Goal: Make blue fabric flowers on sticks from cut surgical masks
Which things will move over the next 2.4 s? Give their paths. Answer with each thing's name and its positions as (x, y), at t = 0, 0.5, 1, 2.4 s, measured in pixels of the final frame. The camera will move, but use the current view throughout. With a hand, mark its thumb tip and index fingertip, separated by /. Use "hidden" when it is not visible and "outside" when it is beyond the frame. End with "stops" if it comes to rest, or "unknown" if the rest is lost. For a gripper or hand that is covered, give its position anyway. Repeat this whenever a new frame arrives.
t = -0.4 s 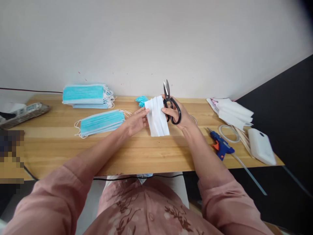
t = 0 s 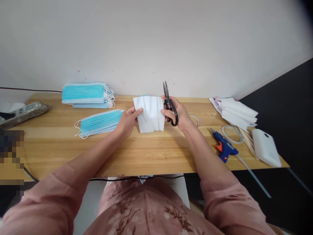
black-handled scissors: (169, 106) (171, 118) (160, 133) (155, 131)
cut blue and white mask piece: (149, 114) (124, 93) (122, 106) (140, 111)
left hand: (144, 108)/(145, 109) (115, 90)/(116, 92) (128, 99)/(128, 102) (129, 102)/(128, 110)
right hand: (159, 110)/(162, 98) (159, 121)/(159, 109) (160, 131)/(154, 126) (152, 103)/(158, 115)

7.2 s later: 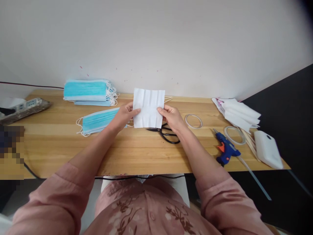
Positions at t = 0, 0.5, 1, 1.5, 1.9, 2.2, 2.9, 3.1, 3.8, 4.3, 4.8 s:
cut blue and white mask piece: (148, 108) (149, 115) (149, 115) (148, 114) (148, 112) (148, 112) (143, 119) (146, 124) (149, 122) (154, 120) (153, 111)
left hand: (143, 110)/(143, 106) (138, 109)/(138, 109) (137, 110)/(137, 111) (142, 108)/(140, 105) (140, 108)/(139, 101) (139, 105)/(134, 107) (139, 103)/(136, 106) (146, 108)/(143, 112) (150, 113)/(144, 119) (156, 122)/(151, 124) (150, 113)/(144, 117)
right hand: (157, 108)/(156, 109) (161, 110)/(160, 110) (162, 109)/(160, 110) (157, 110)/(157, 104) (157, 110)/(157, 99) (156, 111)/(155, 102) (153, 117)/(147, 111) (153, 112)/(148, 113) (154, 111)/(155, 117) (159, 107)/(165, 118) (165, 102)/(165, 111)

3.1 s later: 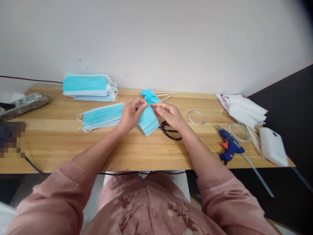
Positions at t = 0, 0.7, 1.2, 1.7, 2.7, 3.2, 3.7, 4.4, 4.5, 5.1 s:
cut blue and white mask piece: (149, 120) (151, 118) (156, 116) (155, 106) (153, 108) (153, 107) (150, 108) (150, 105) (150, 105) (155, 101)
left hand: (149, 103)/(145, 108) (153, 109)/(146, 115) (159, 118)/(153, 120) (153, 108)/(146, 113) (149, 104)/(141, 106) (148, 102)/(139, 108) (140, 98)/(133, 107) (140, 93)/(136, 100) (140, 94)/(136, 100) (158, 111)/(163, 110)
right hand: (156, 108)/(150, 108) (157, 106)/(158, 112) (162, 102)/(168, 113) (169, 97)/(168, 107) (164, 100)/(166, 108) (167, 98)/(167, 106) (162, 101)/(165, 109) (164, 98)/(165, 107) (164, 99)/(165, 107) (171, 97)/(170, 106)

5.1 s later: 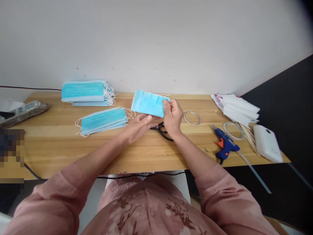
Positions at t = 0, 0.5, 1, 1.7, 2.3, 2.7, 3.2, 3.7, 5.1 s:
cut blue and white mask piece: (150, 104) (148, 105) (153, 101) (149, 101) (153, 115) (155, 115) (151, 126) (159, 114) (154, 108)
left hand: (152, 113)/(158, 113) (149, 108)/(159, 107) (139, 101)/(147, 101) (133, 98)/(141, 98) (149, 108)/(149, 112) (150, 108)/(146, 115) (150, 115)/(144, 122) (152, 116)/(148, 118) (143, 106)/(138, 109)
right hand: (165, 100)/(165, 109) (163, 101)/(163, 110) (168, 98)/(168, 108) (166, 98)/(165, 106) (152, 108)/(152, 103) (157, 104)/(157, 108) (150, 112)/(148, 110) (169, 94)/(169, 100) (166, 96)/(167, 104)

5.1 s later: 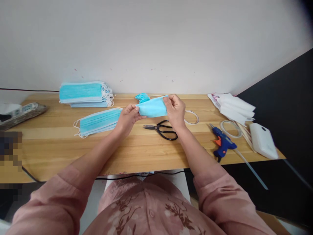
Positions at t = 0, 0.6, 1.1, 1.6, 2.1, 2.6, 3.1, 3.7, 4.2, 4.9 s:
cut blue and white mask piece: (153, 108) (151, 108) (148, 108) (148, 119) (149, 118) (144, 112) (143, 114) (155, 112) stops
left hand: (141, 106)/(137, 109) (141, 104)/(136, 108) (136, 103)/(133, 107) (145, 113)/(143, 115) (143, 109)/(140, 112) (132, 101)/(130, 105) (136, 105)/(134, 109) (136, 101)/(147, 109) (156, 123)/(153, 131) (154, 115)/(152, 123)
right hand: (164, 96)/(165, 104) (167, 94)/(167, 104) (161, 98)/(162, 105) (147, 111)/(146, 113) (148, 110)/(149, 115) (155, 106)/(157, 111) (158, 102)/(156, 104) (159, 98)/(158, 107) (163, 98)/(163, 107) (162, 100)/(162, 107)

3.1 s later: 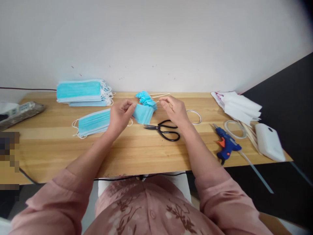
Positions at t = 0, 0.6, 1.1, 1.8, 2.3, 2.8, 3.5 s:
cut blue and white mask piece: (143, 114) (156, 113) (156, 110) (155, 111) (150, 114) (151, 110) (154, 110)
left hand: (136, 105)/(134, 109) (136, 101)/(148, 109) (156, 124)/(154, 131) (154, 115)/(152, 123) (145, 108)/(147, 114) (146, 98)/(149, 102) (149, 96)/(147, 106)
right hand: (159, 101)/(157, 104) (160, 98)/(159, 107) (164, 98)/(164, 106) (163, 99)/(163, 106) (157, 103)/(157, 108) (157, 102)/(156, 104) (163, 97)/(160, 98)

